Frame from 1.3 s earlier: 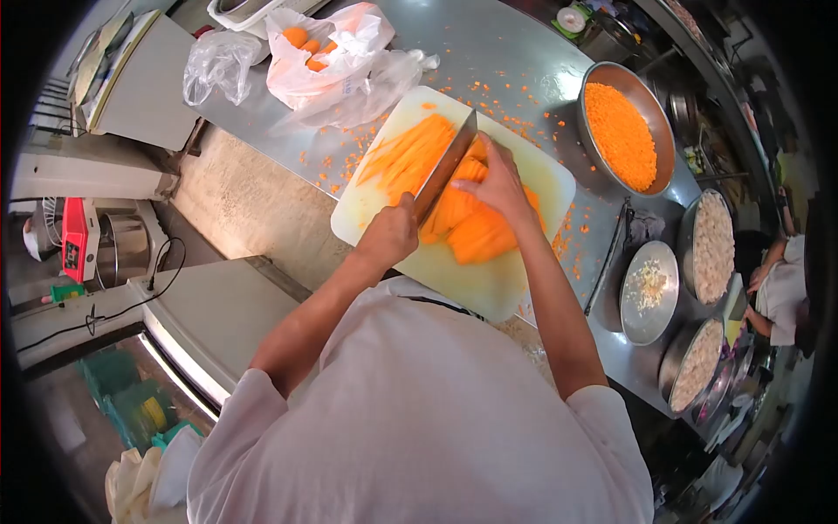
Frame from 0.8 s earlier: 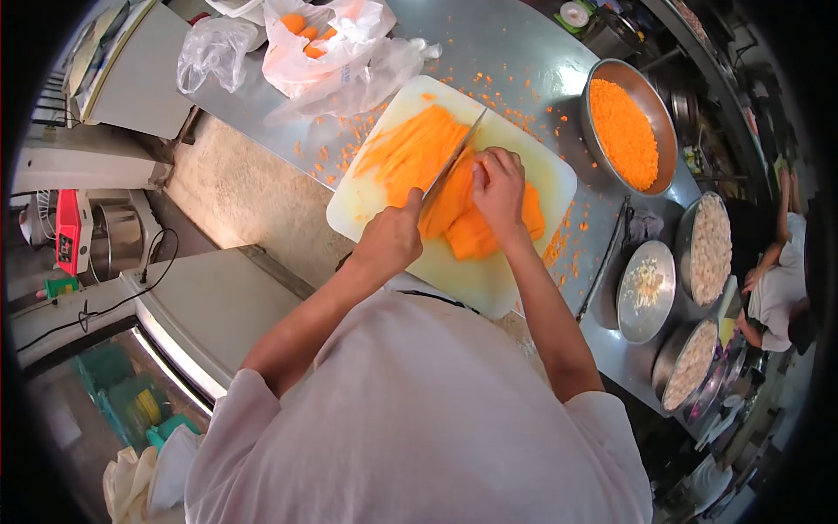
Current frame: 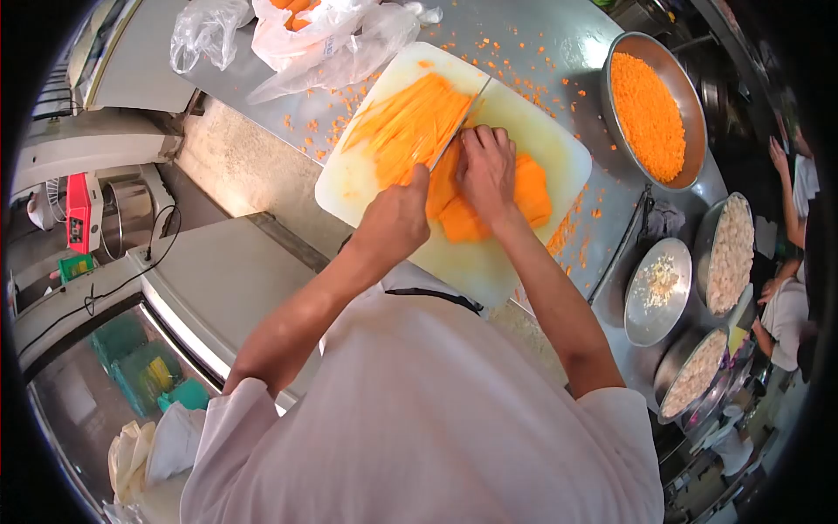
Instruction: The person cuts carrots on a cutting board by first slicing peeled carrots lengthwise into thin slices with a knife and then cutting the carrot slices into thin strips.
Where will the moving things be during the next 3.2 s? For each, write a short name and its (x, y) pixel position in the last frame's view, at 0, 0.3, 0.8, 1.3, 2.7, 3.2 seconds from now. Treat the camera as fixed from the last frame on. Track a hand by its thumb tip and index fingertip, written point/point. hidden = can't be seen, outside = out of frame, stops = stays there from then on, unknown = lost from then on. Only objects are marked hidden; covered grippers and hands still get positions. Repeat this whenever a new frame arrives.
left hand: (412, 207)/(415, 187) (417, 205)/(420, 177) (406, 233)/(409, 208) (420, 214)/(420, 187) (423, 222)/(424, 204) (422, 211)/(422, 193)

